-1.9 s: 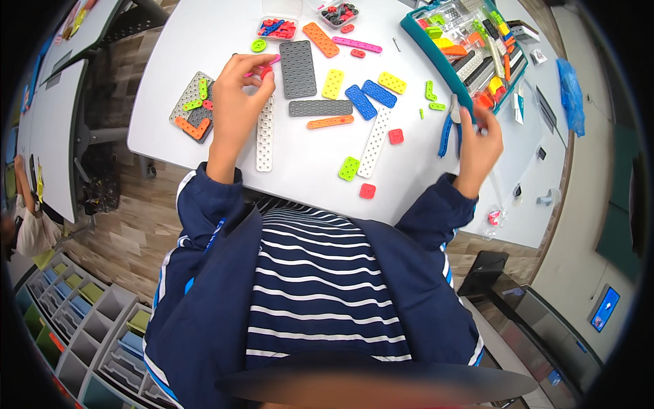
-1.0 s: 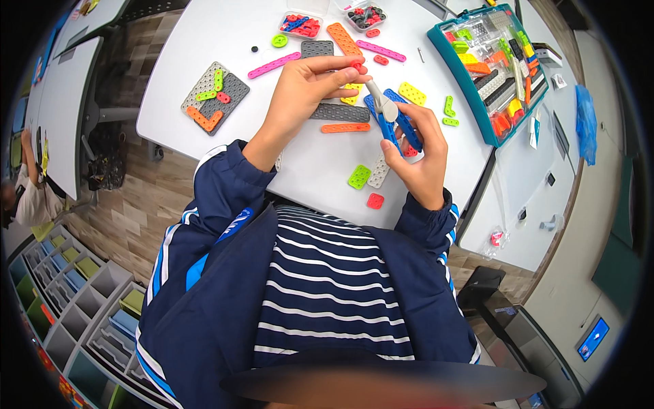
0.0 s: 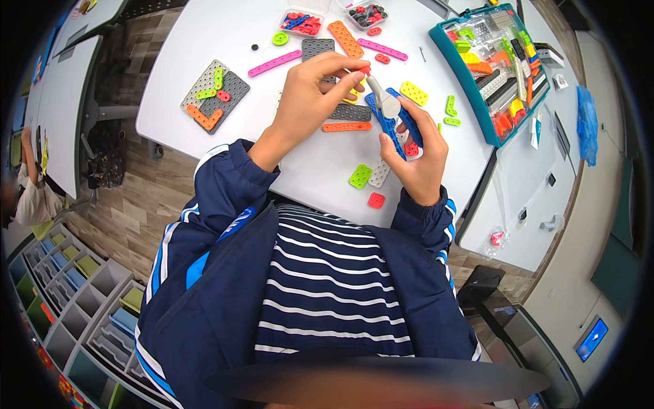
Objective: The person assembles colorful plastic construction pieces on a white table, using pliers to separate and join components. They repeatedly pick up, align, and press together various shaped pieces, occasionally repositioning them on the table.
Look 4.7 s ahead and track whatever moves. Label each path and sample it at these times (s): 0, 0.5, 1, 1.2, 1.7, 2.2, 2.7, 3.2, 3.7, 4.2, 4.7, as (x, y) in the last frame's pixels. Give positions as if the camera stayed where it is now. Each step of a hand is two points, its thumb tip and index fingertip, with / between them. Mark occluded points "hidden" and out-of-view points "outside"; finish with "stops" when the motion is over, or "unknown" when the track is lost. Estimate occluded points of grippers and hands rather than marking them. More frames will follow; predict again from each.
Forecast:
blue-handled pliers: (391, 112) (392, 114) (375, 118) (370, 118) (375, 126) (368, 125) (358, 123) (359, 123) (356, 125) (355, 126) (355, 135)
small red oval piece: (365, 71) (368, 73) (354, 76) (348, 77) (333, 80) (322, 82) (333, 85) (336, 81) (338, 82) (340, 84) hidden
left hand: (358, 78)/(371, 62) (363, 81)/(375, 68) (356, 70)/(364, 85) (338, 54)/(352, 78) (346, 76)/(356, 85) (315, 51)/(330, 62) (328, 54)/(346, 71) (333, 58)/(349, 66) (343, 69)/(353, 77) (313, 54)/(326, 60) (334, 91)/(344, 98)
right hand: (384, 137)/(400, 101) (382, 139)/(401, 101) (366, 141)/(380, 104) (366, 144)/(374, 108) (369, 148)/(377, 111) (360, 152)/(373, 110) (352, 148)/(366, 110) (352, 149)/(367, 110) (344, 148)/(364, 113) (346, 152)/(357, 121) (353, 157)/(353, 124)

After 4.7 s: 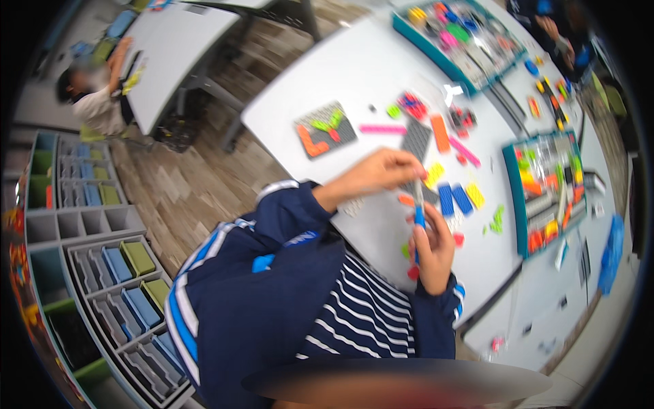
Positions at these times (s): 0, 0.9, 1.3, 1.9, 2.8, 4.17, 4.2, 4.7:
blue-handled pliers: (420, 213) (422, 207) (426, 206) (438, 219) (456, 228) (470, 211) (469, 209) (481, 202)
left hand: (420, 172)/(424, 180) (412, 150)/(404, 162) (408, 155)/(400, 155) (422, 152)/(406, 164) (527, 88)/(527, 93) (417, 167)/(426, 152) (428, 168)/(441, 155) (467, 172)/(468, 168)
right hand: (413, 229)/(422, 203) (417, 228)/(424, 203) (422, 225)/(431, 201) (430, 235)/(444, 207) (446, 245)/(469, 219) (453, 224)/(478, 204) (454, 222)/(477, 201) (467, 217)/(488, 194)

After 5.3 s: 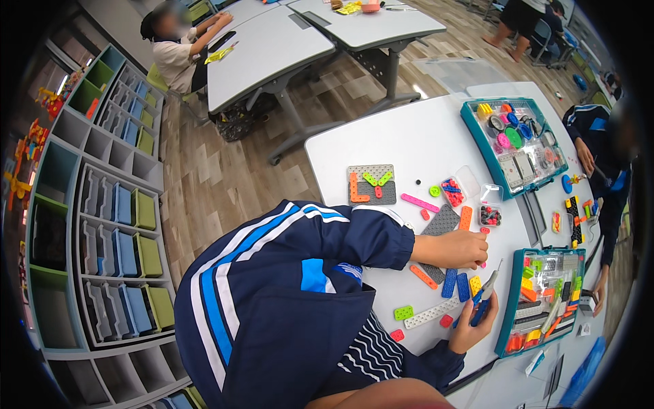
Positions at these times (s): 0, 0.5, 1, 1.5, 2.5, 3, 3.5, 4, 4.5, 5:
blue-handled pliers: (484, 294) (469, 299) (465, 300) (467, 299) (461, 302) (461, 300) (463, 295) (468, 299) (468, 303) (470, 305)
small red oval piece: (482, 264) (480, 261) hidden hidden hidden hidden hidden (475, 265) (499, 243) (520, 222)
left hand: (473, 269)/(477, 261) (479, 271)/(483, 268) (477, 273)/(486, 272) (474, 271)/(488, 272) (472, 276)/(487, 277) (479, 274)/(477, 272) (486, 267)/(467, 276) (486, 254)/(476, 273) (490, 269)/(486, 271) (559, 208)/(553, 196)
right hand: (471, 303)/(494, 291) (453, 305)/(479, 294) (449, 304)/(473, 295) (451, 305)/(475, 294) (450, 304)/(469, 293) (451, 305)/(468, 291) (453, 309)/(468, 291) (456, 310)/(473, 294) (453, 310)/(482, 297) (450, 310)/(485, 300)

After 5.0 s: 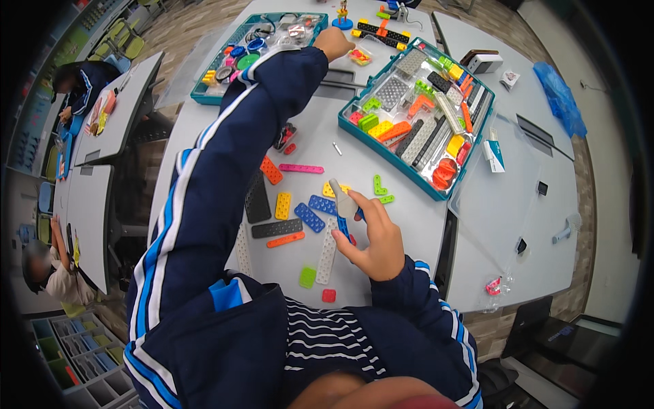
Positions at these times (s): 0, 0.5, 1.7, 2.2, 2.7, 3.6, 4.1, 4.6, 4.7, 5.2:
blue-handled pliers: (345, 212) (350, 214) (389, 200) (303, 249) (298, 253) (288, 257) (289, 254) stops
small red oval piece: (301, 110) (299, 76) (255, 253) hidden hidden hidden hidden hidden hidden hidden
narrow orange strip: (285, 239) (285, 239) (285, 239) (284, 240) (279, 232) (264, 230) (266, 231) (265, 226) stops
left hand: (357, 45)/(344, 46) (298, 76)/(310, 80) (262, 256)/(258, 243) (289, 241)/(286, 235) (284, 231)/(278, 225) (276, 230)/(280, 209) (274, 232)/(280, 212) (272, 227)/(276, 208) stops
right hand: (335, 235)/(352, 193) (344, 236)/(357, 194) (390, 210)/(399, 178) (322, 259)/(310, 223) (316, 262)/(305, 227) (305, 269)/(298, 233) (303, 266)/(298, 230) (298, 263)/(291, 231) stops

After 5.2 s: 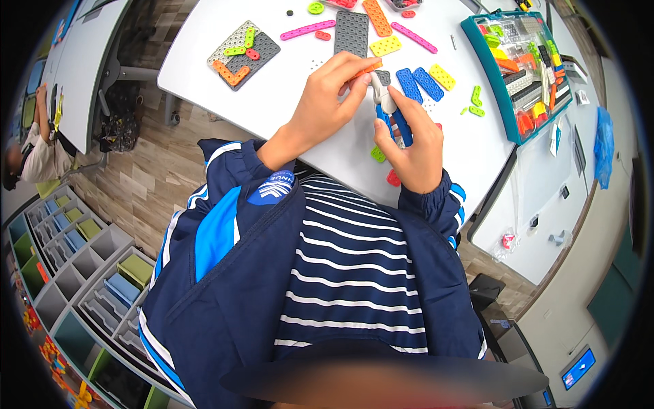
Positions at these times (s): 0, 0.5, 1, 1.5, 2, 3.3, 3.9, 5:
blue-handled pliers: (388, 109) (376, 119) (386, 114) (394, 115) (418, 120) (469, 156) stops
small red oval piece: hidden (328, 124) (328, 124) (328, 124) (328, 124) (328, 124) (328, 124) (358, 128)
narrow orange strip: (364, 71) (284, 22) (352, 91) (349, 93) (349, 93) (349, 93) (354, 104) (334, 139)
small lime green plate: (378, 154) (378, 154) (378, 154) (378, 154) (378, 154) (378, 154) (367, 111) (375, 110)
red square piece: (393, 178) (393, 178) (393, 178) (393, 178) (393, 178) (393, 178) (385, 141) hidden
long white perforated strip: (423, 112) (423, 112) (423, 112) (423, 112) (423, 112) (423, 112) (423, 112) (418, 125)
long white perforated strip: (316, 65) (316, 65) (316, 65) (316, 65) (316, 65) (316, 65) (313, 92) (294, 86)
left hand: (364, 77)/(379, 62) (290, 29)/(303, 25) (351, 92)/(371, 81) (385, 62)/(390, 67) outside (322, 134)/(329, 90) (336, 139)/(339, 100) (326, 134)/(318, 92)
right hand: (377, 126)/(388, 89) (378, 143)/(378, 101) (386, 138)/(388, 95) (389, 135)/(395, 96) (404, 134)/(420, 98) (395, 167)/(415, 142) (333, 146)/(355, 105) (344, 162)/(368, 117)

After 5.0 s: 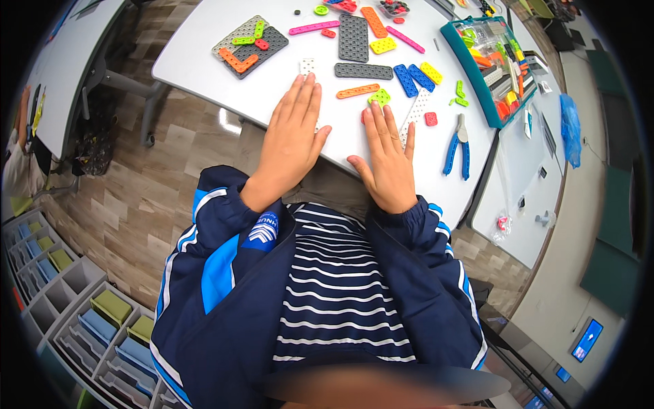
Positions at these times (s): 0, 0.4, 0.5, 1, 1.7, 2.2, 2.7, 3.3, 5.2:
small red oval piece: (364, 117) (401, 104) stops
narrow orange strip: (358, 91) (358, 91) (358, 91) (358, 91) (358, 91) (358, 91) (358, 91) (344, 125) (352, 111)
small lime green plate: (379, 98) (405, 86) stops
long white perforated strip: (415, 115) (426, 104) (426, 104) stops
long white perforated strip: (307, 72) (303, 73) (304, 73) (280, 70) (292, 98) stops
large dark gray plate: (354, 38) (354, 38) (354, 38) (351, 39) (356, 70) (377, 78) stops
dark gray strip: (364, 71) (364, 71) (366, 72) (335, 89) (326, 87) stops
gray plate assembly with colored pieces: (249, 46) (249, 46) (249, 46) (249, 46) (266, 38) (367, 74) (362, 70) (364, 71) (272, 27)
left hand: (328, 128)/(323, 84) (350, 118)/(357, 80) (351, 119)/(356, 82) (323, 118)/(325, 88) (267, 67)/(256, 10) (347, 98)/(367, 41) (347, 98)/(363, 41) (350, 98)/(365, 43) (275, 58)/(251, 15)
right hand: (345, 157)/(368, 110) (383, 132)/(409, 99) (392, 125)/(418, 94) (352, 84)/(353, 58) (383, 92)/(371, 77) (413, 96)/(412, 82) (384, 112)/(382, 95) (341, 141)/(336, 106) (352, 125)/(344, 104)

